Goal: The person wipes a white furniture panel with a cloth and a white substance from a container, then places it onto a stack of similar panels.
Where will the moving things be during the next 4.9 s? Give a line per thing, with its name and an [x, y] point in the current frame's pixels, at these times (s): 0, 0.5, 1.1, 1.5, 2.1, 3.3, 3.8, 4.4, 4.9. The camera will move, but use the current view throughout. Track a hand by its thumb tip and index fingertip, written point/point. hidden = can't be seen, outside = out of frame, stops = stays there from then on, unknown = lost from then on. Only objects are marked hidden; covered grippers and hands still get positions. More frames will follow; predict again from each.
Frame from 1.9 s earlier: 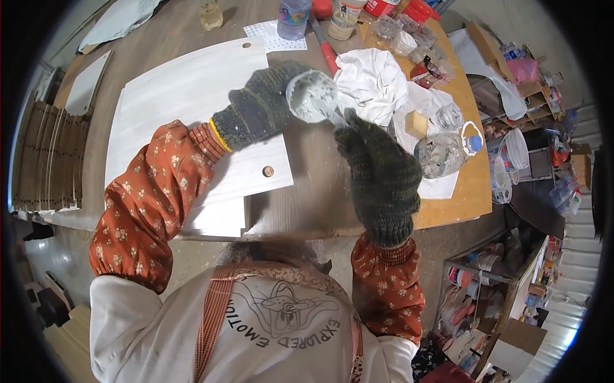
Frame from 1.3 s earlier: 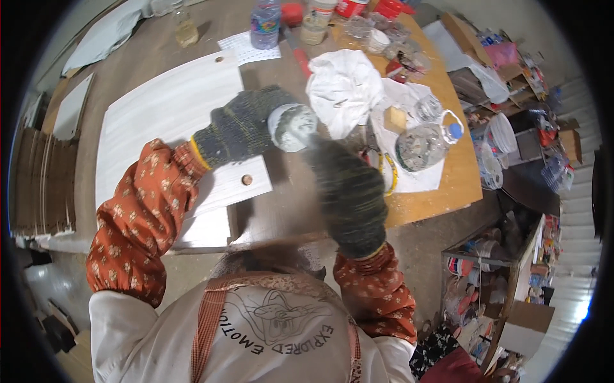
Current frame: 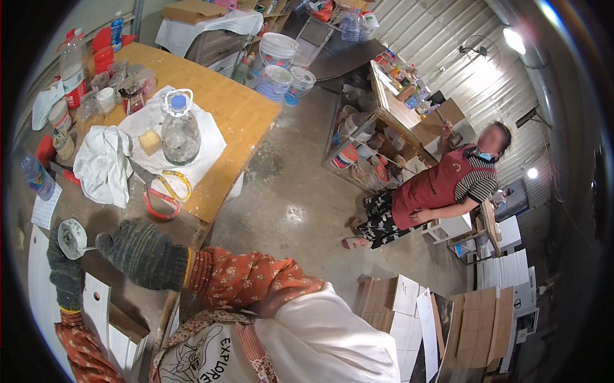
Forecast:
cut plastic bottle cup of white putty: [72, 238] [74, 220] [74, 224] [75, 224] [74, 224] [65, 241] [62, 241] [66, 242] [75, 218]
small metal scraper blade: [88, 249] [130, 255] [134, 279] [132, 280] [125, 282] hidden hidden hidden [122, 268]
left hand: [71, 248]/[61, 228] [80, 228]/[61, 203] [78, 236]/[64, 216] [79, 235]/[65, 217] [81, 237]/[64, 215] [68, 249]/[58, 232] [64, 249]/[58, 233] [69, 254]/[56, 239] [85, 230]/[66, 202]
right hand: [121, 252]/[110, 237] [143, 259]/[142, 266] [146, 279]/[145, 289] [147, 283]/[144, 294] [150, 293]/[131, 279] [148, 286]/[130, 278] [136, 290]/[122, 272] [145, 302]/[130, 282] [156, 273]/[154, 275]

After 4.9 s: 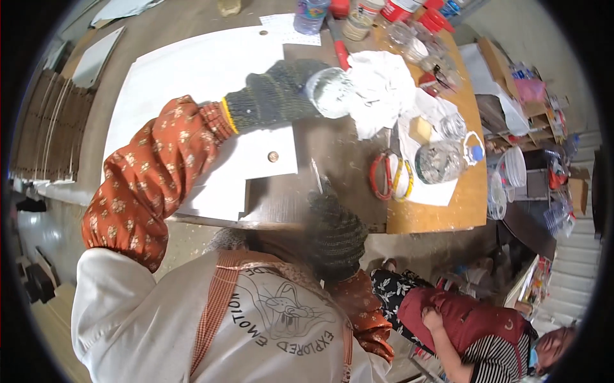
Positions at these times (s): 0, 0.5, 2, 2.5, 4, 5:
cut plastic bottle cup of white putty: [330, 93] [326, 98] [325, 99] [325, 96] [334, 132] hidden
left hand: [325, 110]/[338, 73] [327, 113]/[334, 79] [324, 114]/[334, 81] [322, 111]/[329, 77] [321, 129]/[347, 109] [321, 117]/[339, 96]
right hand: [341, 225]/[327, 215] [328, 220]/[314, 222] [327, 198]/[323, 191] [323, 199]/[318, 203] [340, 139]/[329, 136] [398, 144]/[410, 135]

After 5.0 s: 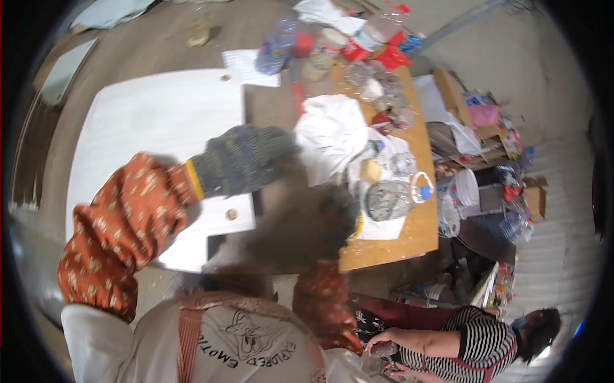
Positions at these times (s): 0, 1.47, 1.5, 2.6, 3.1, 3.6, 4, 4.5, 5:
white wiping cloth: [331, 135] [331, 135] [331, 135] [331, 135] [331, 135] [331, 135] [331, 135] [321, 141] [271, 217]
left hand: [276, 169]/[293, 148] [263, 155]/[269, 150] [263, 155]/[269, 150] [269, 160]/[269, 156] [271, 162]/[270, 159] [267, 139]/[278, 124] [249, 107]/[254, 88] [248, 106]/[253, 85] [258, 111]/[263, 90]
right hand: [349, 189]/[360, 179] [301, 287]/[304, 276] [300, 293]/[302, 283] [284, 326]/[281, 324] [284, 314]/[285, 310] [348, 301]/[339, 304] [340, 139]/[379, 119] [345, 148]/[346, 125] [281, 224]/[284, 211]

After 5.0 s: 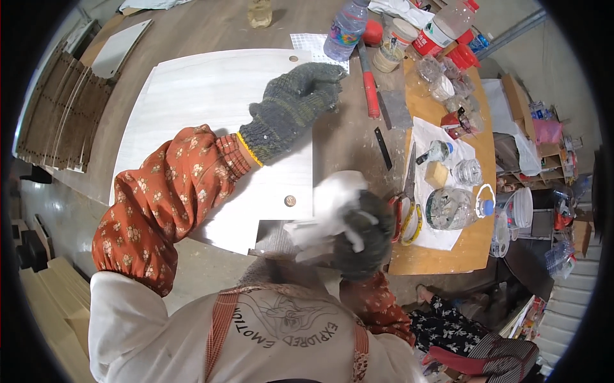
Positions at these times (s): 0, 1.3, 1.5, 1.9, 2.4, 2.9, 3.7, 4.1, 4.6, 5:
white wiping cloth: [331, 209] [358, 202] [380, 190] [382, 200] [344, 259] [354, 292] [335, 239] [296, 178] [335, 145] [361, 193]
white furniture panel with two holes: [221, 124] [221, 124] [221, 124] [221, 124] [223, 141] [247, 111] [232, 117] [228, 135] [228, 150] [246, 153]
left hand: [332, 93]/[337, 72] [342, 106]/[350, 91] [348, 104]/[355, 91] [348, 145]/[360, 129] [293, 153]/[322, 137] [328, 110]/[317, 101] [235, 39]/[240, 23] [195, 76]/[196, 55] [158, 186]/[151, 165] [183, 171]/[195, 139]
right hand: [341, 219]/[347, 206] [363, 224]/[365, 214] [389, 209]/[391, 197] [387, 218]/[392, 206] [339, 286]/[346, 277] [340, 315]/[354, 312] [317, 275]/[326, 255] [294, 184]/[292, 174] [320, 114]/[316, 88] [381, 177]/[395, 158]

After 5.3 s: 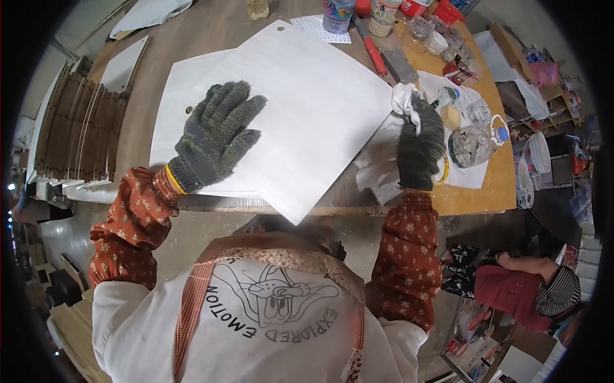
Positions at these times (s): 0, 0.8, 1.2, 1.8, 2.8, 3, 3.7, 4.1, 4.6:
white wiping cloth: [390, 142] [378, 194] [388, 146] [386, 139] stops
white furniture panel with two holes: [293, 115] [300, 111] [299, 107] [278, 94] [272, 80] [260, 83] [271, 86] stops
yellow sponge block: [451, 117] [451, 117] [451, 117] [451, 117] [451, 117] [451, 117] [435, 120] [424, 123] [367, 171]
left hand: [250, 132]/[260, 104] [264, 130]/[275, 99] [262, 127]/[277, 98] [267, 137]/[277, 101] [335, 173]/[344, 164] [335, 169]/[343, 162] [342, 115]/[353, 111] [342, 111]/[350, 110] [339, 109]/[353, 106]
right hand: [411, 114]/[413, 98] [396, 200]/[389, 186] [407, 143]/[427, 128] [340, 137]/[346, 108] [341, 135]/[346, 103] [340, 125]/[334, 96] [442, 108]/[450, 109] [414, 138]/[443, 117] [356, 184]/[390, 162]

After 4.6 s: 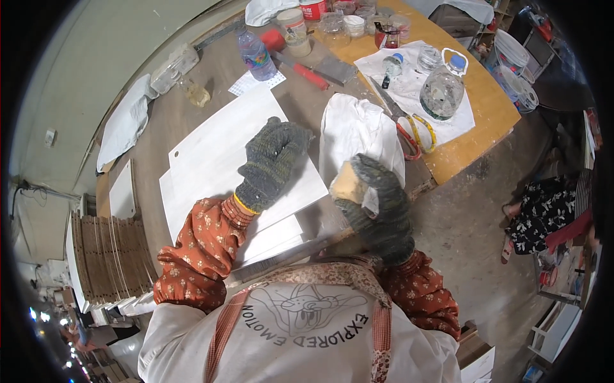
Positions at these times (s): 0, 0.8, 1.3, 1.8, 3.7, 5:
white furniture panel with two holes: [242, 158] [244, 162] [242, 162] [230, 174] [174, 167] [68, 244]
yellow sponge block: [348, 184] [369, 108] [374, 89] [374, 89] hidden hidden
left hand: [297, 146]/[307, 136] [291, 142]/[297, 138] [289, 142]/[295, 132] [186, 216]/[176, 199] [192, 202]/[187, 185] [100, 268]/[81, 268]
right hand: [343, 200]/[360, 165] [366, 129]/[372, 94] [324, 178]/[300, 159] [312, 198]/[310, 160] [313, 89]/[300, 100] [224, 98]/[214, 115]

